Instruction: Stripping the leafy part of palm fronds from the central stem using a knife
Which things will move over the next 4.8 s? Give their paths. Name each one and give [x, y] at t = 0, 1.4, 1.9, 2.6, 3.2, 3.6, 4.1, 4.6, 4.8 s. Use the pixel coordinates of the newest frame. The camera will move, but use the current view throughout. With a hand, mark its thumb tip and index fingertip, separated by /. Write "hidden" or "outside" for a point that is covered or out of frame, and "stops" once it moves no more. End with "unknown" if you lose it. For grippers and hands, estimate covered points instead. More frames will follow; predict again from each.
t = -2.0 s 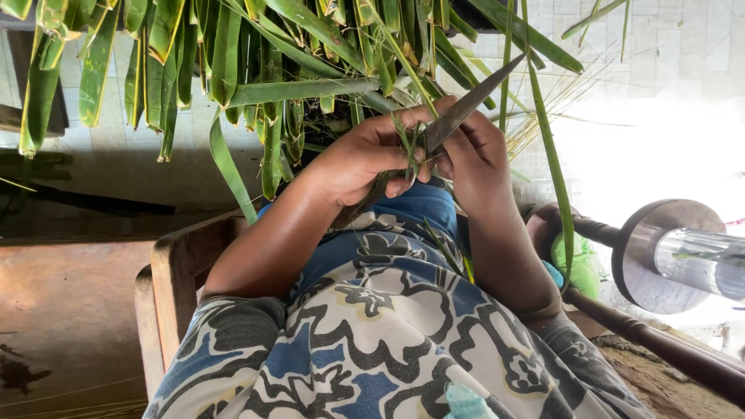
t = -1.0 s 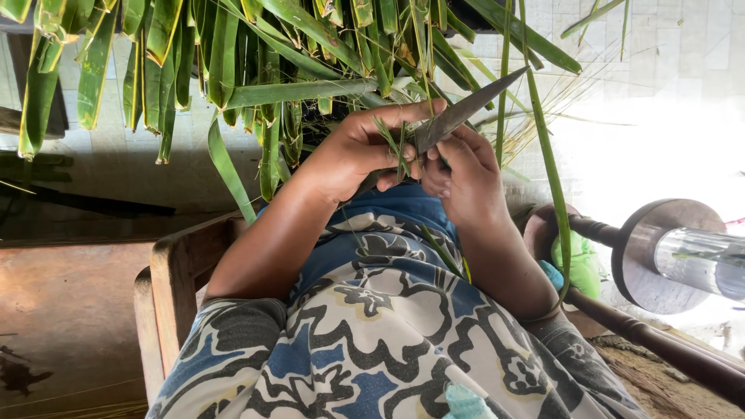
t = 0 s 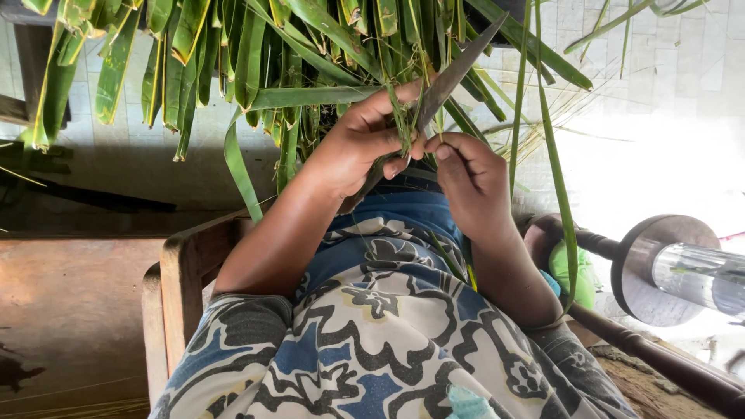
long pointed knife: [424, 112] [373, 86] [387, 111] [335, 66] [372, 109] [375, 116] [392, 141] [387, 138] [362, 102]
thin palm leaf midrib: [425, 72] [348, 15] [340, 19] [340, 35] [381, 31] [354, 37] [356, 47] [352, 47] [345, 47]
left hand: [413, 137]/[426, 83] [360, 103]/[370, 53] [374, 132]/[388, 82] [326, 106]/[329, 29] [364, 129]/[377, 70] [366, 133]/[380, 86] [375, 161]/[401, 115] [374, 158]/[399, 106] [346, 130]/[364, 69]
right hand: [441, 151]/[426, 153] [415, 100]/[409, 79] [411, 106]/[410, 95] [414, 127]/[410, 112] [415, 123]/[409, 112] [410, 133]/[400, 125] [409, 133]/[399, 137] [412, 130]/[409, 120] [409, 140]/[406, 131]

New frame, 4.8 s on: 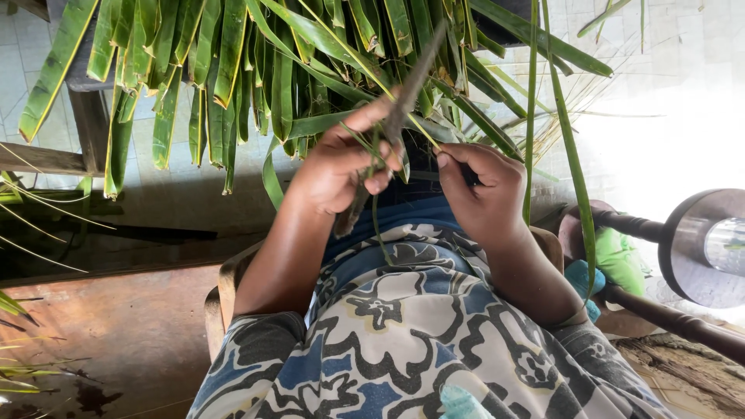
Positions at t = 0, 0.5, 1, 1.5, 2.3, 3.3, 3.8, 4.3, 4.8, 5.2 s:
long pointed knife: [393, 125] [344, 96] [404, 125] [392, 124] [383, 128] [404, 138] [420, 161] [405, 139] [397, 131] [394, 131]
thin palm leaf midrib: [375, 79] [386, 84] [388, 76] [370, 83] [468, 70] [464, 135] [494, 201] [487, 232] [484, 225] [495, 200]
left hand: [381, 152]/[392, 94] [353, 118]/[334, 60] [395, 148]/[400, 96] [384, 147]/[390, 89] [382, 143]/[381, 100] [400, 156]/[399, 122] [413, 175]/[426, 126] [397, 152]/[404, 110] [398, 143]/[393, 92] [392, 145]/[395, 112]
right hand: [442, 155]/[438, 146] [450, 155]/[438, 156] [444, 155]/[434, 153] [445, 162]/[437, 158] [439, 139]/[440, 127] [441, 134]/[445, 126] [437, 145]/[440, 136] [426, 155]/[432, 154] [432, 164]/[434, 164] [452, 162]/[449, 157]

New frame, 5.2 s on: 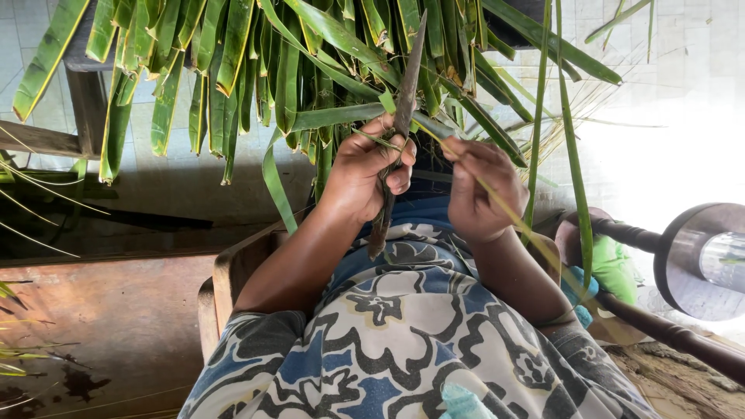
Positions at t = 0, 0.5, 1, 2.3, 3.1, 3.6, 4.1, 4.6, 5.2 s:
long pointed knife: [400, 129] [430, 148] [419, 141] [428, 157] [376, 114] [437, 171] [439, 171] [367, 117] [417, 149]
thin palm leaf midrib: [501, 205] [511, 161] [513, 168] [499, 190] [502, 199] [494, 188] [496, 182] [497, 170] [496, 156]
left hand: [398, 143]/[403, 109] [432, 163]/[411, 91] [422, 153]/[403, 88] [421, 165]/[433, 117] [370, 121]/[371, 81] [431, 181]/[447, 129] [431, 184]/[448, 128] [360, 125]/[363, 77] [415, 160]/[424, 121]
right hand: [459, 164]/[456, 159] [481, 142]/[486, 141] [482, 147]/[485, 147] [456, 154]/[462, 153] [460, 164]/[464, 159] [458, 152]/[464, 145] [459, 154]/[468, 146] [477, 160]/[483, 154] [464, 144]/[464, 139]

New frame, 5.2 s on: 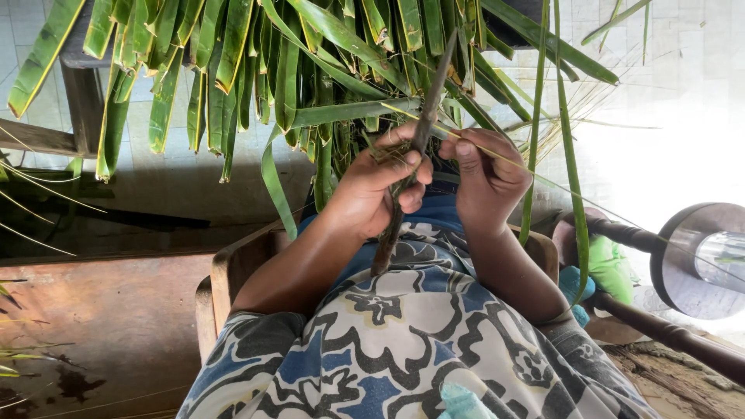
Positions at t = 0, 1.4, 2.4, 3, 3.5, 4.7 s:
long pointed knife: [417, 147] [369, 119] [386, 131] [399, 134] [424, 160] [392, 132]
thin palm leaf midrib: [495, 154] [491, 179] [490, 162] [485, 147] [465, 143] [474, 140]
left hand: [415, 157]/[423, 119] [369, 131]/[378, 81] [382, 139]/[394, 100] [394, 147]/[405, 107] [416, 169]/[432, 121] [386, 145]/[393, 96]
right hand: [463, 141]/[464, 136] [472, 163]/[476, 162] [478, 157]/[477, 153] [483, 150]/[483, 145] [475, 155]/[477, 147] [502, 156]/[498, 150]

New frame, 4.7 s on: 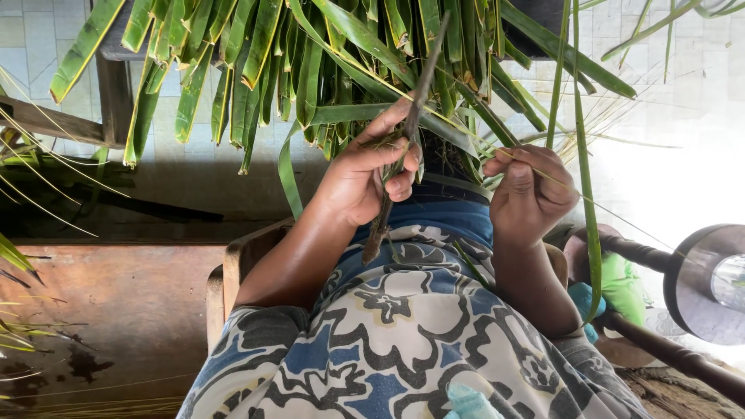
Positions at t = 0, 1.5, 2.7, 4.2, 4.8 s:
long pointed knife: [409, 133] [432, 137] [458, 155] [347, 105] [327, 84]
thin palm leaf midrib: [489, 144] [477, 123] [459, 116] [508, 117] [602, 105]
left hand: [402, 145]/[412, 98] [428, 148]/[438, 115] [452, 166]/[466, 118] [348, 98]/[349, 57] [336, 98]/[323, 72]
right hand: [517, 161]/[513, 155] [494, 138]/[491, 131] [486, 137]/[490, 130] [601, 153]/[599, 144] [611, 109]/[609, 83]

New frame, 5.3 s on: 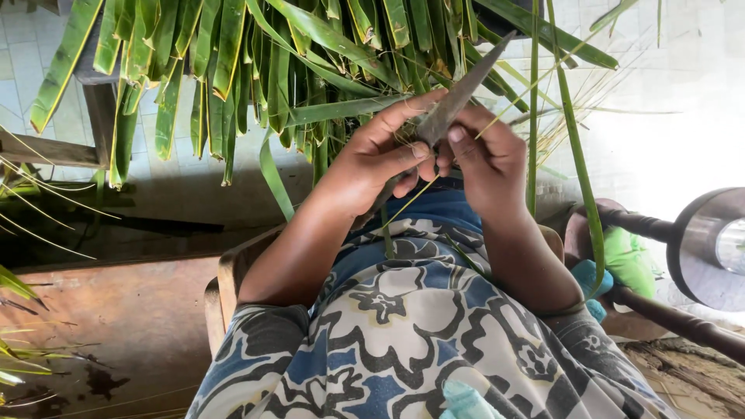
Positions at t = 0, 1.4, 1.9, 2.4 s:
long pointed knife: [427, 134] [382, 110] [387, 119] [399, 128]
thin palm leaf midrib: [512, 105] [343, 72] [344, 72] [358, 78]
left hand: [426, 151]/[436, 98] [377, 127]/[381, 82] [386, 131]/[391, 97] [399, 140]/[408, 107]
right hand: [452, 132]/[442, 112] [440, 133]/[433, 126] [427, 142]/[427, 130] [432, 145]/[429, 152]

